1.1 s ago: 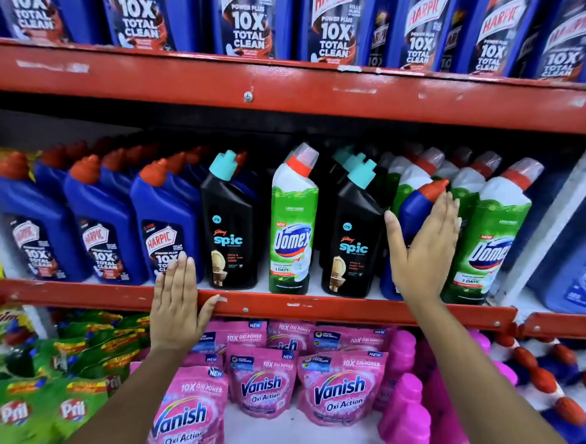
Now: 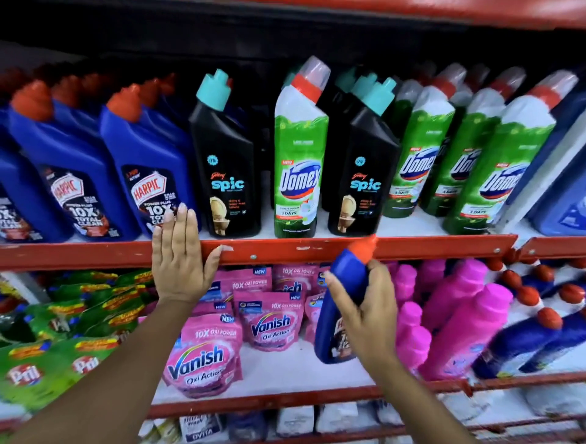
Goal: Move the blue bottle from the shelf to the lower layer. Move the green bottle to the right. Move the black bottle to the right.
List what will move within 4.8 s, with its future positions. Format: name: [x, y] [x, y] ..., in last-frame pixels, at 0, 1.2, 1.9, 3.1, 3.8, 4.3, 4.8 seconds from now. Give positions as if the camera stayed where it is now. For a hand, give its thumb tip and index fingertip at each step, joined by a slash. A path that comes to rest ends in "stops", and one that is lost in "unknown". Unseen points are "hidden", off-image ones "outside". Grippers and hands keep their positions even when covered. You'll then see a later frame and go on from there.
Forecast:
blue Harpic bottle with orange cap: [342, 302] [314, 348] stops
green Domex bottle: [299, 160] [299, 160] [308, 138] [442, 159] [438, 163] stops
black Spic bottle with teal cap: [225, 165] [225, 165] [225, 165] [225, 165] [225, 165] [219, 166] [288, 162]
right hand: [329, 276]/[349, 273] [296, 229]/[334, 203] [284, 167]/[345, 146] [413, 179]/[474, 157] [258, 192]/[298, 149] [190, 142]/[230, 113] [261, 139]/[301, 115]

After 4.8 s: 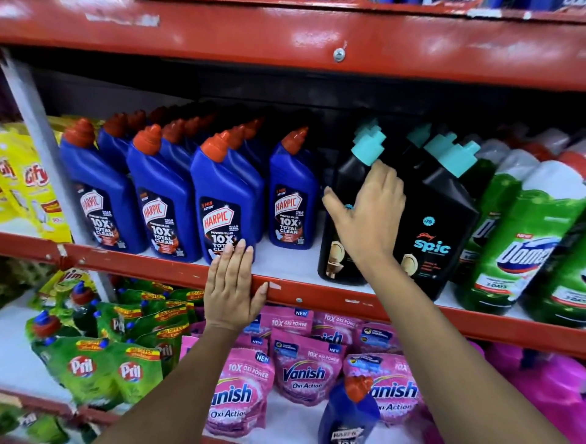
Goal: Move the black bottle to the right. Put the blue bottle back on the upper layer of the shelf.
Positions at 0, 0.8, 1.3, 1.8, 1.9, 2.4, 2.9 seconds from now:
blue Harpic bottle with orange cap: [349, 417] [349, 417] [344, 413] [338, 345] [336, 308] [281, 202] [276, 213]
right hand: [327, 187]/[370, 167] [339, 377]/[384, 334] [327, 401]/[346, 396] [314, 322]/[341, 315] [308, 280]/[336, 273] [250, 161]/[291, 162] [253, 191]/[292, 166]

